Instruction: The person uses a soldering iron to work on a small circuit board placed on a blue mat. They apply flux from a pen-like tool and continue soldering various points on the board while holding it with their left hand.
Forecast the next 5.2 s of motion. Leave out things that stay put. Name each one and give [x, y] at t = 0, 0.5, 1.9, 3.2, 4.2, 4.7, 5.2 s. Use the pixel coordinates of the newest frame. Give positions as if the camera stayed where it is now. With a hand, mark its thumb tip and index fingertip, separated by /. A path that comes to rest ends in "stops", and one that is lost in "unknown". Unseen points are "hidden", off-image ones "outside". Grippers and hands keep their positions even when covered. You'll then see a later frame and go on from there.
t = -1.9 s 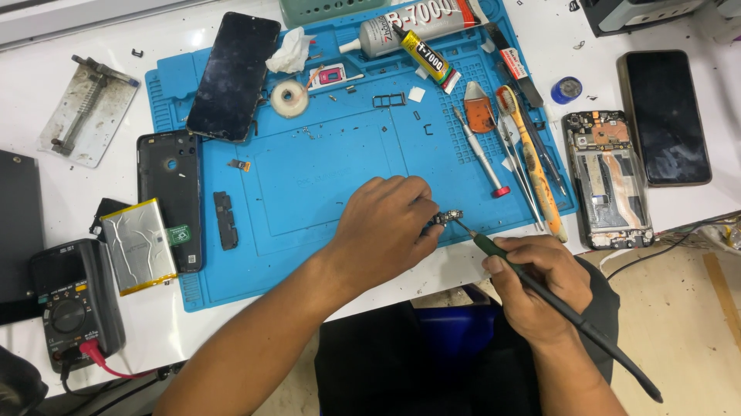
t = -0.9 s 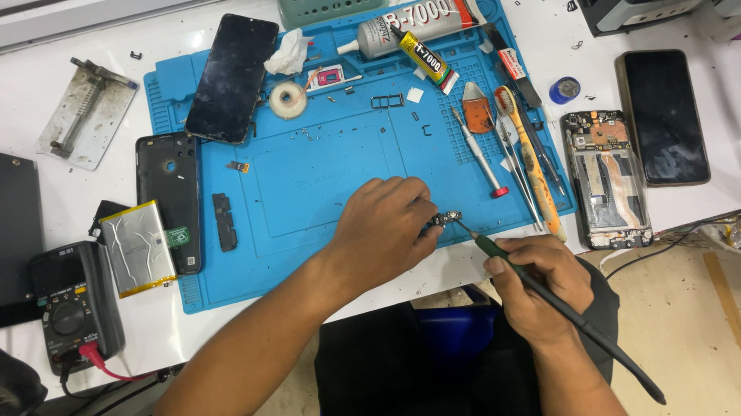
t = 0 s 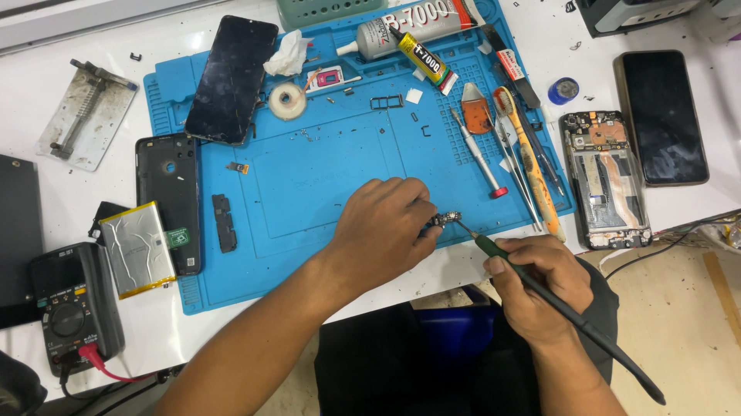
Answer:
green and black soldering iron: [542, 292] [548, 295] [558, 298] [560, 289] stops
small circuit board: [442, 218] [441, 218] [440, 218] [428, 166] [431, 175] [426, 179] [432, 181]
left hand: [439, 229]/[426, 221] [437, 229]/[428, 219] [440, 231]/[437, 213] [420, 180]/[417, 158] [420, 184]/[422, 160] stops
right hand: [493, 255]/[510, 260] [496, 258]/[510, 258] [511, 260]/[516, 262] [517, 259]/[530, 257] stops

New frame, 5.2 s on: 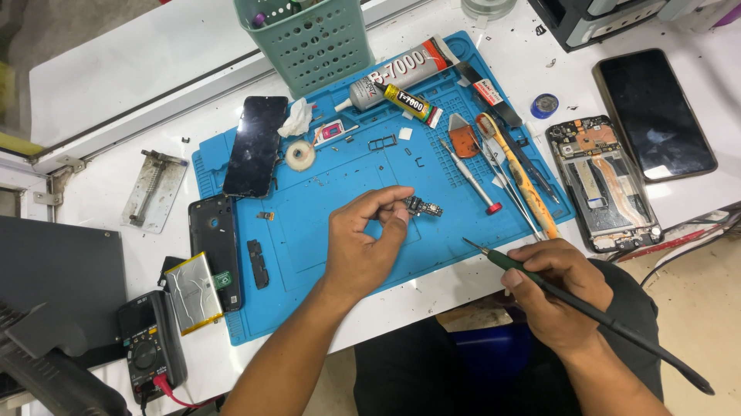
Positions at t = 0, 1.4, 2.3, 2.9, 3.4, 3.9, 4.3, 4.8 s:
green and black soldering iron: [559, 295] [558, 295] [561, 295] [546, 300] [557, 294] [566, 297] [575, 298] [580, 297]
small circuit board: [421, 207] [430, 198] [435, 234] [439, 246] [437, 241] [437, 247] stops
left hand: [404, 210]/[412, 190] [420, 216]/[418, 192] [434, 254]/[430, 234] [444, 260]/[431, 243] [422, 222]/[424, 218] [352, 109]/[335, 71] outside outside
right hand: [511, 270]/[528, 268] [511, 271]/[526, 270] [511, 269]/[531, 267] [498, 274]/[510, 269] [510, 271]/[525, 263] [527, 276]/[534, 269] [531, 274]/[535, 270] [534, 275]/[543, 266]

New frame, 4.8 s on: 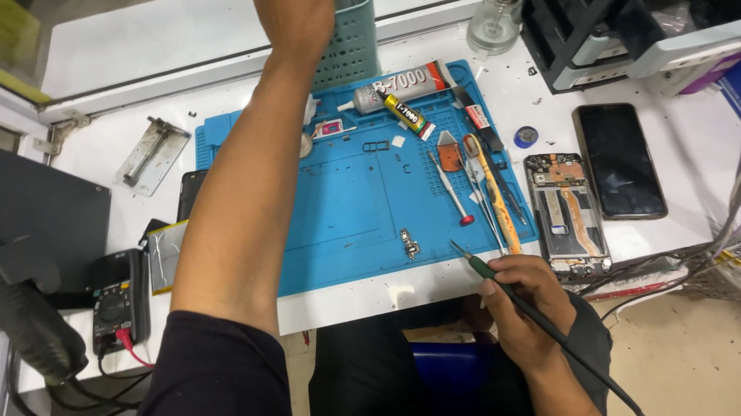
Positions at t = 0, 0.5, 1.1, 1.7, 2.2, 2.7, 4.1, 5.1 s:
teal pen-like flux dispenser: hidden hidden [344, 186] [356, 197] stops

